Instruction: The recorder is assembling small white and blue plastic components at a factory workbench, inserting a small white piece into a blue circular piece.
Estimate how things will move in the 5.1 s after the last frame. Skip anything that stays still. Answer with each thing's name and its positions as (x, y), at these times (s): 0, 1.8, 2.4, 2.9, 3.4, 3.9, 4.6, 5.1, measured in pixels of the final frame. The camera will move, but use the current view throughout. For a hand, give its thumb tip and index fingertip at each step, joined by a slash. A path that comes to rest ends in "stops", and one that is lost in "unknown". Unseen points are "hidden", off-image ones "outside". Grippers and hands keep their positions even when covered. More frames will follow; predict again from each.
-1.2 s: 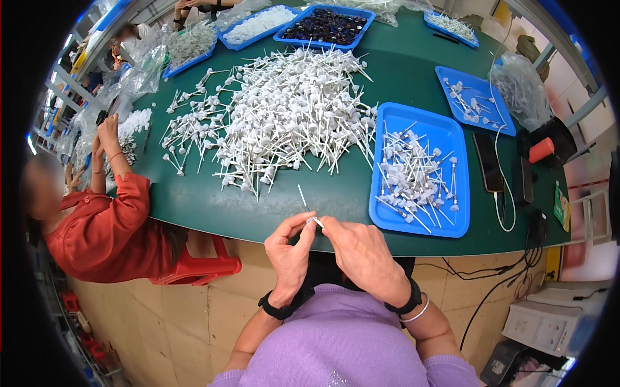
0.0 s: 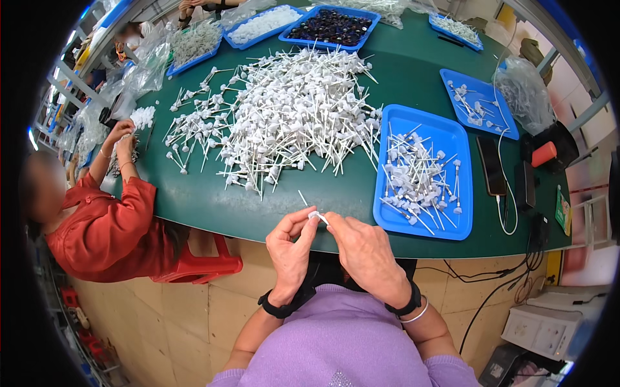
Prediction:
white-tipped tweezers: (325, 221) (325, 221) (410, 223) (370, 210) (357, 207) (389, 215) (395, 213) (404, 203)
white round-headed plastic component with stem: (313, 215) (316, 216) (349, 210) (353, 200) (344, 203) (350, 195) (402, 123) (402, 123)
left hand: (313, 220)/(312, 208) (315, 222)/(315, 209) (351, 210)/(354, 204) (356, 207)/(358, 195) (347, 207)/(348, 196) (355, 202)/(357, 189) (330, 122)/(320, 122) (328, 123)/(320, 124)
right hand: (335, 231)/(330, 220) (334, 232)/(331, 220) (413, 231)/(413, 218) (375, 223)/(374, 205) (367, 226)/(362, 207) (396, 224)/(390, 209) (401, 220)/(400, 212) (408, 212)/(406, 201)

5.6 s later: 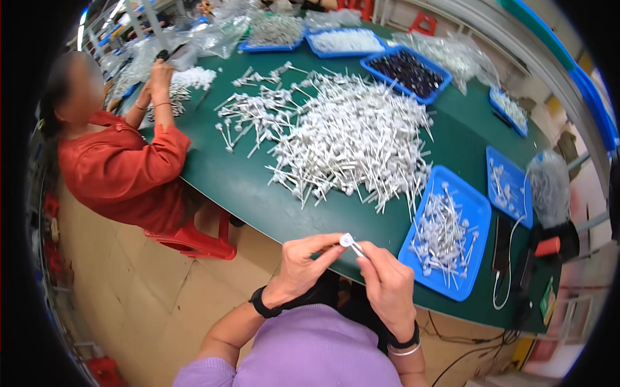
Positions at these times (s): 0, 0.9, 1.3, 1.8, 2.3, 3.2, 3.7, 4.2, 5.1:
left hand: (337, 247)/(343, 238) (343, 260)/(347, 242) (342, 260)/(345, 243) (343, 260)/(347, 243) (340, 259)/(345, 245) (341, 257)/(345, 242) (348, 256)/(348, 242) stops
right hand: (361, 260)/(361, 245) (357, 268)/(359, 253) (356, 267)/(358, 253) (357, 267)/(359, 254) (360, 265)/(361, 256) (359, 262)/(357, 256) (363, 267)/(364, 257) (362, 266)/(365, 258) (360, 264)/(361, 253)

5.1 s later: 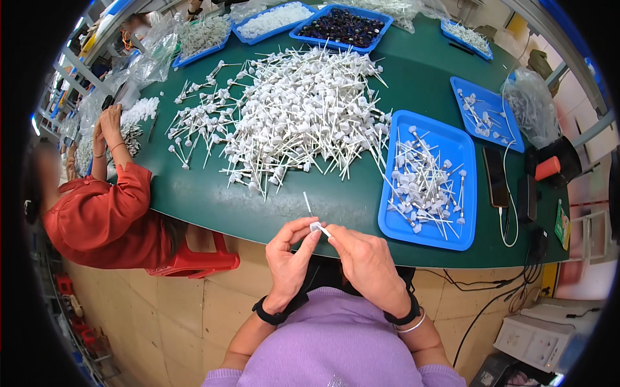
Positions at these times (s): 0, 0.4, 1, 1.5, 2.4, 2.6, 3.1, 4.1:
white-tipped tweezers: (325, 232) (327, 233) (325, 232) (324, 231) (343, 231) (378, 238) (366, 245) (336, 231)
white round-headed plastic component with stem: (315, 224) (314, 226) (314, 223) (315, 220) (313, 222) (370, 195) hidden hidden
left hand: (316, 233)/(314, 217) (315, 234)/(315, 219) (313, 230)/(313, 215) (314, 228)/(315, 214) (312, 225)/(314, 218) (368, 204)/(370, 191) (279, 139)/(280, 134) (329, 232)/(323, 210)
right hand: (332, 240)/(329, 229) (332, 235)/(324, 232) (329, 235)/(317, 230) (327, 236)/(317, 228) (350, 237)/(341, 225) (381, 245)/(373, 234) (370, 252)/(365, 240) (342, 240)/(340, 228)

